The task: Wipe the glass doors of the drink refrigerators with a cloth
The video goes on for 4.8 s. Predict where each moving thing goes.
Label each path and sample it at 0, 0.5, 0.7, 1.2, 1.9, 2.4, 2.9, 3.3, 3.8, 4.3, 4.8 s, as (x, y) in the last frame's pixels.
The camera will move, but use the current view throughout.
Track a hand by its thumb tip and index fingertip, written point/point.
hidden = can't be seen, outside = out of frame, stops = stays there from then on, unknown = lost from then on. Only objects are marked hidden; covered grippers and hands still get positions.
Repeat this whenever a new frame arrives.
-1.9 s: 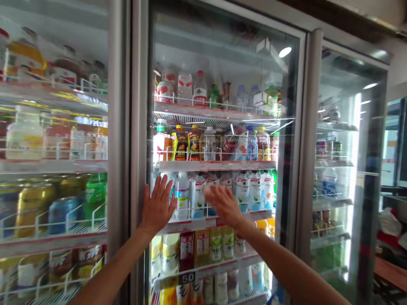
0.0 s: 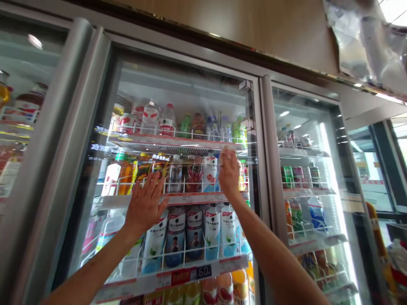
small pale cloth: (227, 152) (180, 147) (220, 134) (185, 122) (59, 244) (116, 245) (185, 197) (201, 232) (253, 201) (252, 200) (180, 236)
left hand: (168, 197)/(165, 178) (130, 161)/(123, 142) (130, 163)/(122, 143) (103, 158)/(87, 131) (64, 193)/(44, 164) (90, 239)/(77, 212) (137, 233)/(130, 212) (152, 235)/(149, 213) (179, 251)/(180, 229) (167, 253)/(166, 233) (122, 281)/(120, 257)
right hand: (224, 172)/(224, 157) (194, 160)/(187, 145) (205, 148)/(204, 135) (177, 140)/(176, 124) (96, 233)/(68, 228) (133, 256)/(116, 246) (184, 226)/(177, 210) (207, 251)/(198, 237) (247, 224)/(249, 209) (242, 228)/(244, 213) (186, 264)/(178, 248)

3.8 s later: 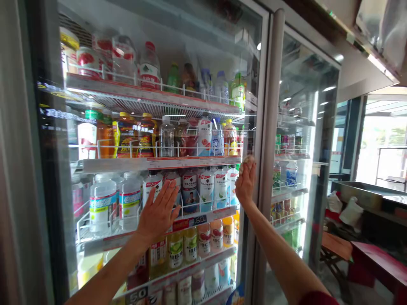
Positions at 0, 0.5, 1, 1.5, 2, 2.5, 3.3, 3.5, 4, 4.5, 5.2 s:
small pale cloth: (249, 163) (247, 162) (179, 195) (115, 254) (55, 266) (116, 161) (188, 139) (190, 154) (193, 126) (163, 114) (221, 96)
left hand: (180, 206)/(180, 187) (168, 208)/(167, 191) (126, 232)/(121, 214) (83, 255)/(68, 235) (35, 269)/(5, 249) (58, 231)/(22, 211) (125, 167)/(107, 143) (125, 165)/(109, 141) (131, 136)/(112, 109) (121, 131)/(100, 102) (97, 123)/(73, 95)
right hand: (240, 182)/(245, 170) (236, 186)/(240, 173) (187, 215)/(178, 204) (137, 244)/(118, 240) (86, 261)/(55, 259) (121, 196)/(102, 181) (192, 166)/(182, 151) (198, 165)/(190, 151) (210, 140)/(205, 123) (185, 126)/(174, 107) (210, 111)/(212, 95)

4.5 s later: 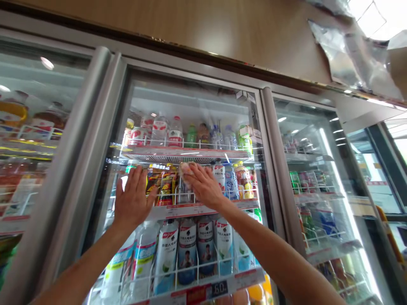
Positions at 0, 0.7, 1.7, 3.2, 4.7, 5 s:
small pale cloth: (185, 169) (231, 150) (177, 168) (141, 165) (116, 197) (194, 264)
left hand: (154, 188)/(144, 168) (139, 183)/(129, 165) (182, 165)/(183, 155) (168, 175)/(166, 161) (141, 216)/(135, 199) (181, 270)/(195, 256)
right hand: (203, 177)/(194, 164) (223, 162)/(223, 150) (241, 188)/(241, 175) (245, 193)/(251, 178) (232, 217)/(239, 201) (232, 223)/(236, 207)

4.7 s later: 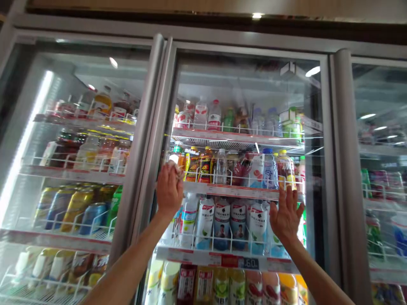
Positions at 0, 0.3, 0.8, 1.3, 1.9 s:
small pale cloth: (174, 168) (234, 234) (234, 173) (292, 155) (312, 218)
left hand: (190, 186)/(188, 171) (222, 235)/(236, 228) (233, 192)/(243, 182) (294, 174)/(302, 164) (306, 236)/(321, 228)
right hand: (272, 204)/(282, 189) (271, 210)/(279, 195) (287, 217)/(293, 201) (337, 248)/(341, 228) (365, 266)/(368, 242)

